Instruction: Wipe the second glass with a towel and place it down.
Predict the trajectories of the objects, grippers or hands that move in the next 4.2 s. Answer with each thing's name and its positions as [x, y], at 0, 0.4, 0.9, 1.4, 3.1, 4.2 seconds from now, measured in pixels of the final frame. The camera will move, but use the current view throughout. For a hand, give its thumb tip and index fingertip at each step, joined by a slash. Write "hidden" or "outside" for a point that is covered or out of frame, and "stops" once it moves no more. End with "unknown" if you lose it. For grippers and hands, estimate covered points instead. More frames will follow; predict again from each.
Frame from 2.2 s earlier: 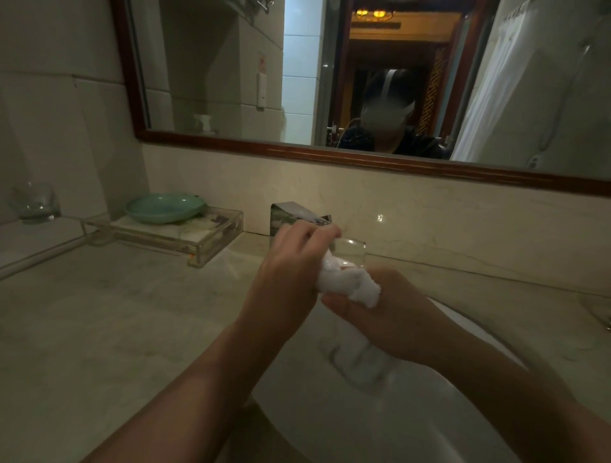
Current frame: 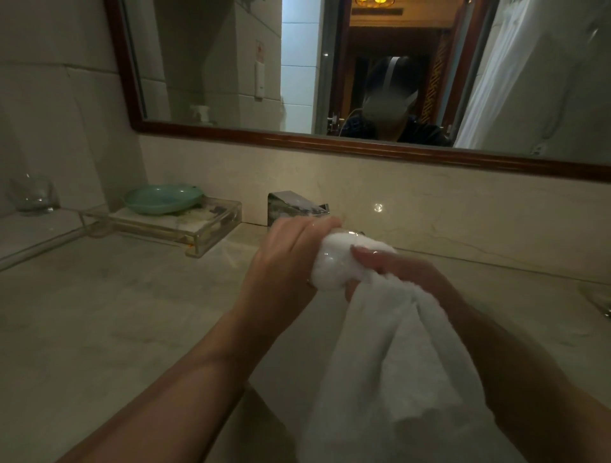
clear drinking glass: [336, 258] [335, 263] [343, 274] [331, 259] [285, 214] [251, 189]
white hand towel: [391, 353] [370, 339] [381, 369] [382, 342] [347, 274] [384, 303]
left hand: [338, 268]/[335, 226] [341, 285]/[340, 221] [348, 292]/[341, 253] [348, 269]/[327, 231] [325, 223]/[327, 222] [293, 193]/[289, 183]
right hand: [340, 268]/[327, 270] [337, 294]/[337, 292] [342, 315]/[318, 314] [346, 284]/[336, 274] [382, 235]/[373, 231] unknown

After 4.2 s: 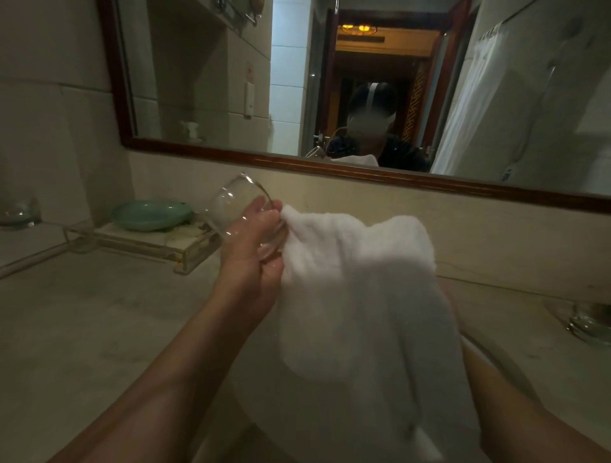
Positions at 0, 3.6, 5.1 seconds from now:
clear drinking glass: [244, 212] [345, 304] [342, 302]
left hand: [284, 217]/[280, 207] [335, 249]/[340, 304] [319, 255]/[331, 311]

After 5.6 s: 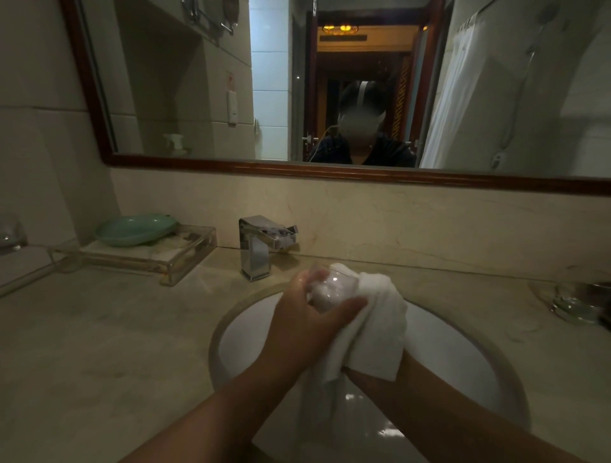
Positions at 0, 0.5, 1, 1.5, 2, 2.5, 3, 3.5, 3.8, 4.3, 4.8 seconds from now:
clear drinking glass: [331, 289] [308, 285] [310, 311] [308, 302] [301, 290] [296, 277] [279, 270] [103, 228] outside outside outside
white hand towel: hidden [352, 291] [332, 338] [348, 358] [328, 330] [345, 314] [346, 297] [173, 331] [100, 394] outside outside
left hand: [365, 307]/[333, 273] [337, 310]/[309, 260] [320, 340]/[324, 286] [330, 336]/[325, 276] [316, 325]/[308, 263] [325, 313]/[304, 250] [306, 287]/[283, 239] [145, 233]/[85, 198] [37, 273]/outside [5, 271]/outside outside

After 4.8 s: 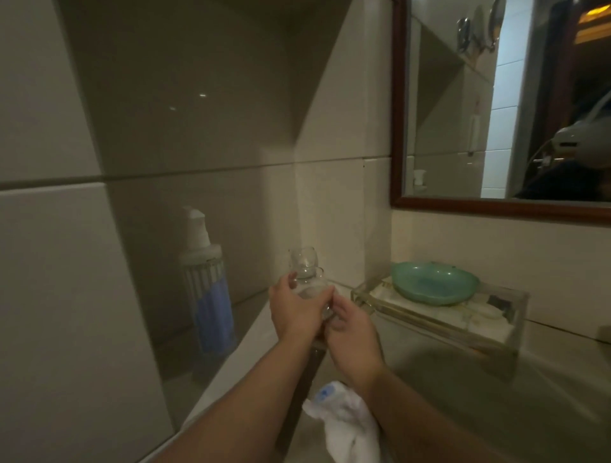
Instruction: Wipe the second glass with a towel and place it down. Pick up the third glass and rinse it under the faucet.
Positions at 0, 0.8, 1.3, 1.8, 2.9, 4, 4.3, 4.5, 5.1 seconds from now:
clear drinking glass: [309, 286] [284, 271] [284, 272] [282, 272] hidden hidden hidden hidden hidden
left hand: [331, 288]/[299, 272] [310, 285]/[267, 271] [293, 287]/[273, 278] [290, 289]/[277, 278] unknown
right hand: [329, 333]/[323, 293] [320, 327]/[338, 291] [322, 340]/[329, 292] [326, 341]/[330, 294] unknown

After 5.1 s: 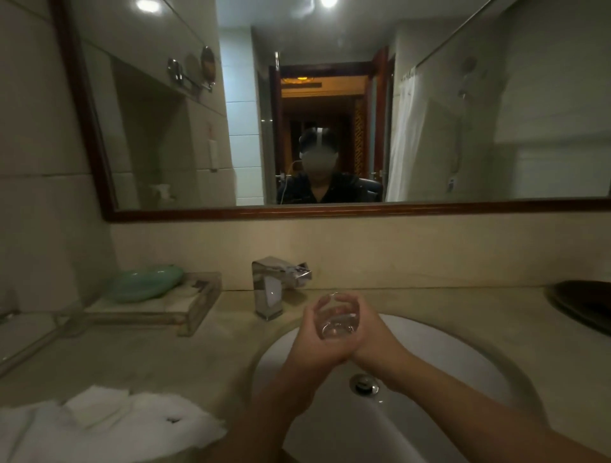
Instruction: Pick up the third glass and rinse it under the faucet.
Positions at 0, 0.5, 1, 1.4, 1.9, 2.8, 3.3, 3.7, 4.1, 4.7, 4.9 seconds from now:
clear drinking glass: [337, 316] [302, 313] [304, 303] [302, 313] [301, 315] [300, 320] [297, 318] [299, 320] [306, 325] [334, 346] [333, 345]
left hand: [361, 340]/[339, 303] [328, 320]/[306, 298] [326, 321]/[311, 306] [324, 320]/[314, 307] [328, 320]/[312, 309] [320, 328]/[301, 309] [324, 326]/[313, 312] [321, 330]/[312, 318] [328, 344]/[320, 327] [349, 380]/[343, 341] [347, 379]/[341, 337]
right hand: [325, 348]/[333, 302] [345, 345]/[319, 309] [314, 273]/[312, 266] [301, 273]/[298, 269] [336, 294]/[325, 288] [329, 314]/[321, 273] [319, 317]/[311, 263] [319, 313]/[312, 262] [319, 305]/[317, 267] [344, 366]/[341, 368] [340, 366]/[336, 364]

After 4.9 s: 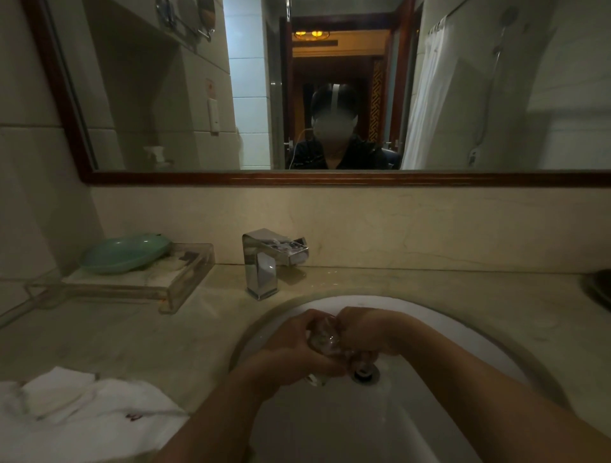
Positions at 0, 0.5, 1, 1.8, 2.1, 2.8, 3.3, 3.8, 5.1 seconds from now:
left hand: [344, 372]/[340, 323] [332, 381]/[333, 342] [344, 377]/[330, 340] [326, 383]/[319, 345] [326, 389]/[325, 344] [325, 377]/[322, 333] [324, 378]/[319, 338] [324, 380]/[316, 341] [321, 375]/[316, 336]

